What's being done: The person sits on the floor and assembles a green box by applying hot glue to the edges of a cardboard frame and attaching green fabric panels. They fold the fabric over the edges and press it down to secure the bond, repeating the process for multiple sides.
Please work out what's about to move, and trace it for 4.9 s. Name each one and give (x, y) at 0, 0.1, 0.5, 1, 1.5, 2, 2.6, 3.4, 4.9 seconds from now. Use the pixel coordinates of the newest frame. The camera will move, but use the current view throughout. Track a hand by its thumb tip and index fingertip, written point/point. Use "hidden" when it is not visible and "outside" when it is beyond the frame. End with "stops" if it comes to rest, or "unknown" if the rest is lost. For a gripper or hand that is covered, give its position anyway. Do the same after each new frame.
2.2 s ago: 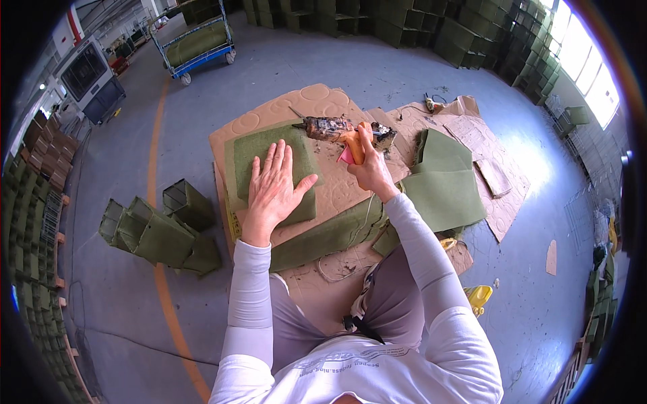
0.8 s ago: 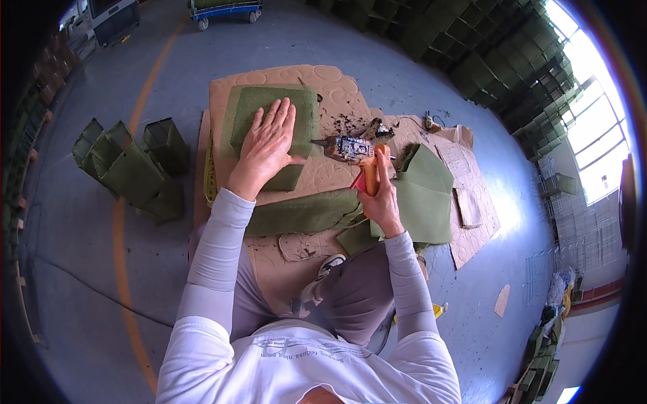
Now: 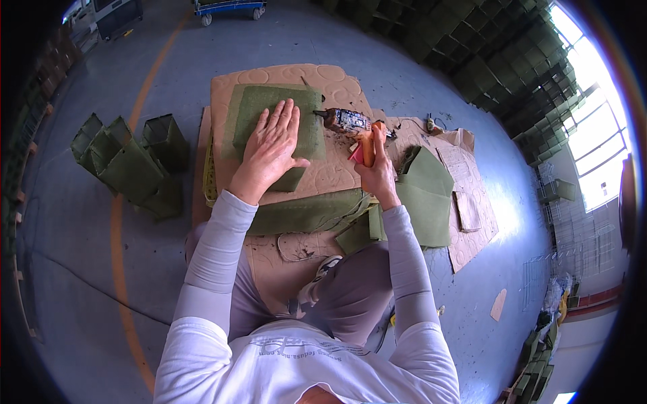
orange hot glue gun: (358, 127) (358, 124) (354, 111) (377, 133) (372, 153) (387, 150) (392, 144) (403, 171) (399, 165)
green fabric box: (277, 133) (277, 133) (277, 133) (271, 111) (279, 117) (290, 130) (302, 125) stops
left hand: (305, 165)/(295, 107) (305, 165)/(295, 107) (304, 164)/(294, 107) (320, 129)/(302, 82) (257, 83)/(240, 70) (288, 129)/(276, 94) (286, 136)/(293, 115) (258, 126)/(258, 112) (271, 115)/(249, 95)
right hand: (361, 166)/(380, 126) (361, 163)/(380, 123) (352, 147)/(372, 112) (365, 151)/(384, 141) (368, 172)/(362, 171) (376, 167)/(374, 161) (388, 165)/(376, 154) (385, 188)/(390, 162) (384, 185)/(386, 162)

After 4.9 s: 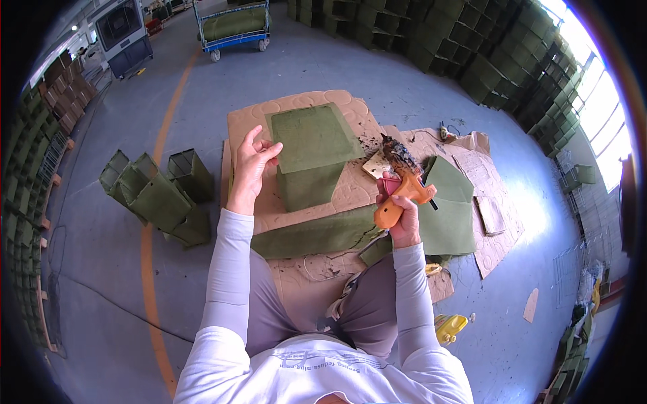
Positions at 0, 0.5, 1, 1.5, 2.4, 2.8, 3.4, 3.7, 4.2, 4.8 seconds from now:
orange hot glue gun: (406, 177) (407, 177) (408, 178) (412, 187) (352, 223) (338, 217) (335, 215) (337, 214) (341, 214) (343, 214)
left hand: (282, 144)/(261, 127) (279, 153)/(261, 132) (292, 166)/(297, 152) (287, 171)/(299, 159) (289, 163)/(293, 148) (286, 157)/(292, 145) stops
right hand: (393, 198)/(395, 175) (393, 199)/(395, 176) (393, 199)/(396, 177) (394, 213)/(398, 189) (333, 252)/(336, 233) (319, 244)/(323, 227) (317, 243)/(319, 228) (317, 241)/(321, 228) (321, 239)/(326, 227) (320, 236)/(327, 226)

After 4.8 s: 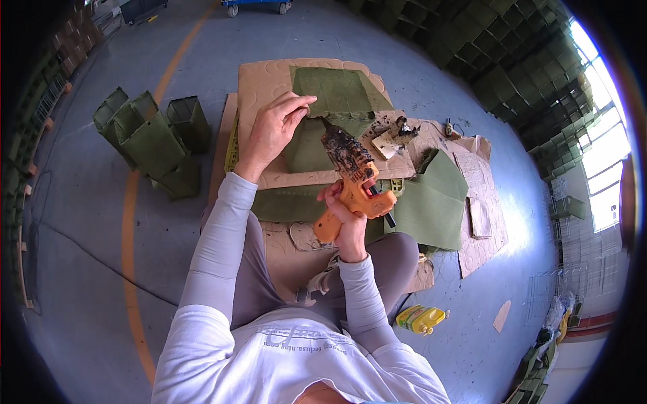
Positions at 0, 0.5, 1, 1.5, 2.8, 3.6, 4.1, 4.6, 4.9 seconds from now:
orange hot glue gun: (355, 180) (356, 180) (363, 181) (370, 182) (393, 183) (376, 182) (357, 182) (348, 181) (357, 182)
right hand: (328, 199)/(335, 190) (329, 200)/(338, 189) (336, 199)/(344, 189) (345, 198)/(352, 190) (367, 193)/(377, 185) (349, 197)/(357, 189) (331, 199)/(338, 190) (325, 201)/(332, 191) (330, 201)/(338, 190)

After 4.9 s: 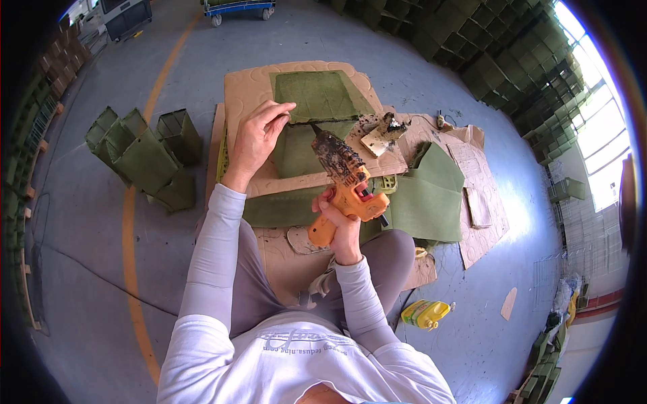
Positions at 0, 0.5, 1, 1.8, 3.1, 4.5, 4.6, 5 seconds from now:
orange hot glue gun: (347, 183) (331, 182) (400, 180) (374, 160) (388, 162) stops
left hand: (286, 117)/(292, 106) (286, 116)/(294, 105) (287, 119)/(293, 108) (289, 132)/(297, 117) (281, 140)/(291, 125) (339, 123)/(344, 130) (341, 123)/(346, 130) (339, 125)/(344, 136)
right hand: (320, 204)/(327, 192) (309, 206)/(315, 194) (385, 184)/(384, 172) (374, 153)/(362, 154) (359, 126)/(359, 129) (353, 124)/(349, 128) stops

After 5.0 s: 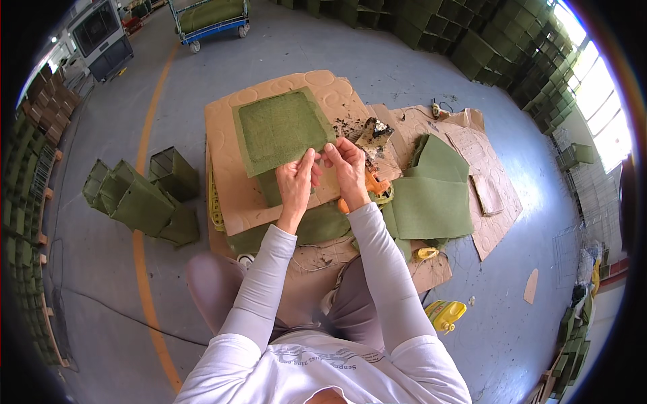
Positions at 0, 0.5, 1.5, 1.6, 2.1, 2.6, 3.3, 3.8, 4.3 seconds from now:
left hand: (312, 149)/(321, 158) (312, 149)/(321, 158) (308, 148)/(316, 158) (307, 148)/(315, 157) (299, 151)/(308, 162) (296, 150)/(306, 162) (286, 154)/(297, 162) (272, 158)/(284, 165) (273, 159)/(283, 169)
right hand: (327, 144)/(325, 150) (327, 144)/(328, 152) (323, 146)/(320, 150) (323, 145)/(321, 149) (315, 146)/(317, 153) (309, 149)/(308, 156) (305, 150)/(306, 158) (295, 151)/(296, 160) (281, 156)/(282, 166)

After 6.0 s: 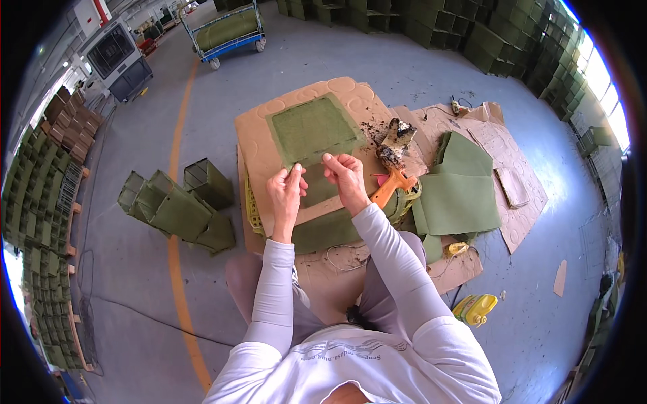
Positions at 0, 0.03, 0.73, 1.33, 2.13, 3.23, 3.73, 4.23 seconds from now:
left hand: (298, 165)/(305, 173) (298, 165)/(305, 172) (289, 161)/(281, 157) (321, 154)/(311, 128) (292, 117)/(284, 102) (299, 111)/(290, 103) (308, 147)/(302, 124) (313, 152)/(302, 126)
right hand: (328, 153)/(328, 170) (329, 154)/(329, 172) (313, 167)/(331, 123) (318, 168)/(329, 126) (297, 173)/(312, 128) (310, 155)/(321, 124) (312, 162)/(317, 130) (328, 135)/(330, 107)

